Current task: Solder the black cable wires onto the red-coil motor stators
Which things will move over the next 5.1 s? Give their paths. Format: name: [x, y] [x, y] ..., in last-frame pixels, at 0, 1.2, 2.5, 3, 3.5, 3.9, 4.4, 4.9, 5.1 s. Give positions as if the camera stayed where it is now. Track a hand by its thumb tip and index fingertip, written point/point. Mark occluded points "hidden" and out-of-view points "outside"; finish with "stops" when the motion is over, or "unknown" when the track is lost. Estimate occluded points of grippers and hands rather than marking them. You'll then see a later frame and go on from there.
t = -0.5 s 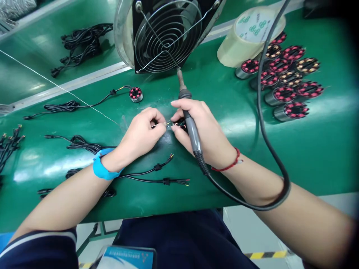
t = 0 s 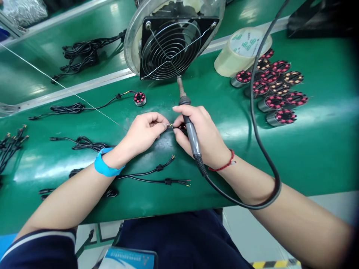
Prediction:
soldering iron: [190, 127] [196, 129] [195, 130] [192, 122] [193, 126] [194, 129] [195, 133] [199, 130] [200, 131]
copper-coil motor stator: [180, 127] [178, 123] [174, 124] [175, 122] [174, 125] [174, 127] [174, 129] [177, 127] [177, 127]
black cable: [87, 144] [87, 144] [93, 150] [93, 150] [93, 150] [93, 150] [93, 150] [90, 147] [88, 146]
bundle of black cables: [83, 56] [83, 56] [83, 56] [15, 53] hidden outside [12, 158] stops
left hand: [166, 126]/[168, 128] [161, 131]/[166, 134] [59, 57]/[50, 42] [54, 56]/[57, 60] unknown
right hand: [178, 128]/[171, 111] [185, 130]/[174, 115] [178, 129]/[174, 114] [179, 127]/[173, 113] unknown

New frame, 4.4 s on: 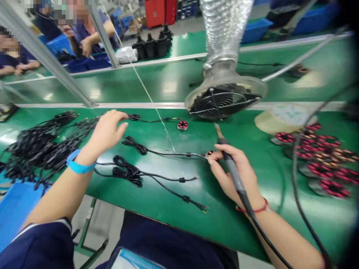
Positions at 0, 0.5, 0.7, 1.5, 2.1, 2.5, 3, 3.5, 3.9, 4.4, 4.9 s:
soldering iron: [231, 164] [235, 163] [236, 165] [237, 163] [278, 203] [271, 201] [271, 201] [265, 187] [234, 164] [225, 159] [220, 161]
left hand: [125, 127]/[126, 122] [207, 156]/[203, 158] [200, 156]/[203, 160] [202, 154]/[204, 158] [202, 153]/[202, 159] [203, 153]/[203, 158] [203, 153]/[203, 158] [203, 153]/[202, 157] [201, 153]/[202, 157] [200, 154]/[196, 155] [207, 152]/[199, 152]
right hand: [211, 160]/[214, 147] [213, 158]/[218, 144] [216, 160]/[217, 143] [219, 159]/[218, 140] [241, 184]/[254, 182] [234, 183]/[245, 180] [235, 184]/[247, 180] [234, 175]/[240, 161] [216, 158]/[213, 143] [213, 158]/[213, 139] [211, 160]/[209, 140]

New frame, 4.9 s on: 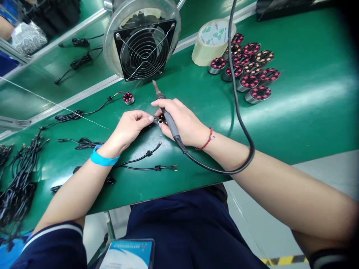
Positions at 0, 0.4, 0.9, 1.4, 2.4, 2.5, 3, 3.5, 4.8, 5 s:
soldering iron: [169, 121] [171, 118] [170, 119] [172, 118] [173, 113] [184, 111] [191, 115] [195, 105] [194, 109] [194, 113]
copper-coil motor stator: [161, 119] [161, 119] [160, 119] [162, 118] [149, 116] [133, 110] [114, 93] hidden [107, 65] [107, 65]
red-coil motor stator with black cable: [128, 98] [128, 98] [128, 98] [128, 98] [128, 98] [128, 98] [107, 88] hidden [81, 53] [81, 53]
black cable: [87, 144] [84, 145] [87, 139] [90, 136] [75, 141] [68, 144] [64, 152] hidden [48, 49] [48, 49]
thin solder wire: [56, 104] [56, 104] [56, 104] [56, 104] [56, 104] [56, 104] [56, 104] hidden outside outside
left hand: [155, 119]/[151, 123] [152, 119]/[148, 122] [154, 121]/[151, 121] [156, 118]/[153, 124] [137, 116]/[139, 121] [126, 109]/[128, 112] [123, 98]/[117, 92] unknown
right hand: [164, 124]/[151, 107] [162, 118]/[153, 104] [161, 118]/[152, 107] [163, 118]/[153, 105] [165, 114]/[157, 99] [171, 111]/[165, 94] [175, 110]/[169, 98] [178, 101]/[173, 91] [176, 102]/[172, 99] [173, 105]/[166, 100]

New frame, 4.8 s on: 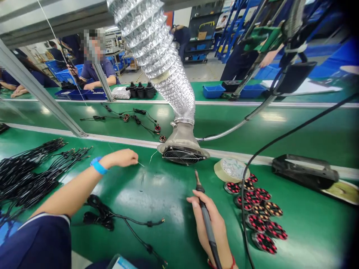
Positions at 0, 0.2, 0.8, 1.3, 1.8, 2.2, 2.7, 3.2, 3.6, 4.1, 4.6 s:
soldering iron: [206, 217] [204, 220] [190, 224] [191, 223] [209, 218] [204, 219] [231, 239] [271, 224] [226, 197] [184, 208] [182, 205]
red-coil motor stator: [233, 188] [233, 188] [233, 188] [233, 188] [233, 188] [233, 188] [233, 188] [233, 188] [218, 190] [174, 199] [174, 200]
black cable: [128, 219] [128, 219] [128, 219] [127, 210] [147, 181] [148, 183] [164, 185] [159, 201] [152, 210] stops
black cable: [136, 234] [136, 234] [136, 234] [132, 225] [143, 203] [139, 203] [126, 177] [126, 176] [149, 213] stops
thin solder wire: [93, 116] [111, 131] [126, 152] [61, 175] [102, 138] [94, 145] [129, 139] [129, 141] [121, 144] [117, 136] [128, 151]
left hand: [136, 160]/[134, 163] [153, 187]/[149, 190] [163, 208]/[154, 214] [92, 214]/[101, 197] [119, 184]/[118, 179] [118, 193]/[122, 182] [161, 203]/[164, 197] [160, 208]/[159, 207] [166, 202]/[158, 209] [168, 191]/[162, 192] [168, 194]/[164, 196]
right hand: [194, 200]/[192, 193] [191, 201]/[187, 190] [180, 214]/[175, 200] [181, 214]/[176, 198] [198, 204]/[197, 190] [194, 205]/[192, 192] [214, 218]/[212, 203] [253, 217]/[250, 202] [219, 193]/[216, 185] [177, 205]/[176, 190] [171, 203]/[171, 193]

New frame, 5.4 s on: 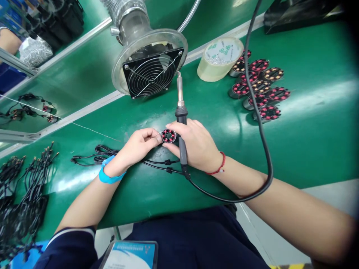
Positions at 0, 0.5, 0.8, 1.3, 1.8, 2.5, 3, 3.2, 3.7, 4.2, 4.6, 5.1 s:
soldering iron: [182, 134] [183, 133] [181, 134] [179, 137] [179, 138] [193, 131] [198, 128] [200, 131] [200, 133] [196, 137] [203, 132] [227, 142]
red-coil motor stator: [169, 136] [171, 134] [170, 135] [170, 136] [171, 137] [176, 131] stops
black cable: [153, 161] [153, 161] [153, 161] [153, 161] [153, 161] [164, 162] [163, 140] [164, 140] [164, 146] [169, 148] [156, 135] [159, 135]
thin solder wire: [65, 120] [70, 113] [75, 107] [71, 107] [67, 107] [62, 119] stops
left hand: [164, 139]/[158, 144] [159, 134]/[157, 134] [162, 139]/[164, 143] [154, 131]/[156, 136] [156, 132]/[159, 134] [168, 157]/[167, 153] [165, 140]/[164, 140] [166, 142]/[164, 142] [164, 133]/[163, 142] [173, 142]/[169, 150] [164, 135]/[163, 138] [164, 133]/[163, 137]
right hand: [165, 140]/[164, 128] [165, 139]/[167, 123] [164, 138]/[166, 123] [168, 140]/[164, 125] [170, 141]/[162, 127] [184, 136]/[174, 115] [179, 134]/[182, 113] [176, 135]/[180, 114] [174, 137]/[178, 114] [172, 142]/[178, 122] [182, 129]/[179, 114] [198, 137]/[202, 133]

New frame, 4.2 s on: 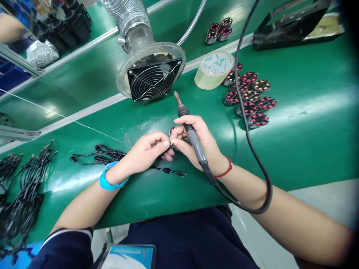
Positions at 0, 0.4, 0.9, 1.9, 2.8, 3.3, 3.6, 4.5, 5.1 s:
soldering iron: [192, 137] [199, 134] [220, 144] [215, 143] [184, 133] [184, 133] [180, 137] [185, 136] [203, 136]
black cable: [167, 149] [155, 137] [157, 135] [158, 134] [160, 133] [159, 133] [157, 135] stops
left hand: [171, 143]/[167, 150] [163, 137]/[161, 139] [163, 135]/[162, 138] [163, 133]/[162, 137] [162, 133]/[162, 136] [158, 133]/[160, 133] [157, 133]/[156, 134] [160, 137]/[163, 141] [160, 137]/[162, 141]
right hand: [170, 142]/[176, 124] [180, 131]/[177, 116] [194, 138]/[198, 135] [192, 139]/[196, 132] [173, 131]/[165, 117] [174, 133]/[167, 116] [171, 135]/[163, 121] [173, 137]/[165, 120] [182, 129]/[175, 114]

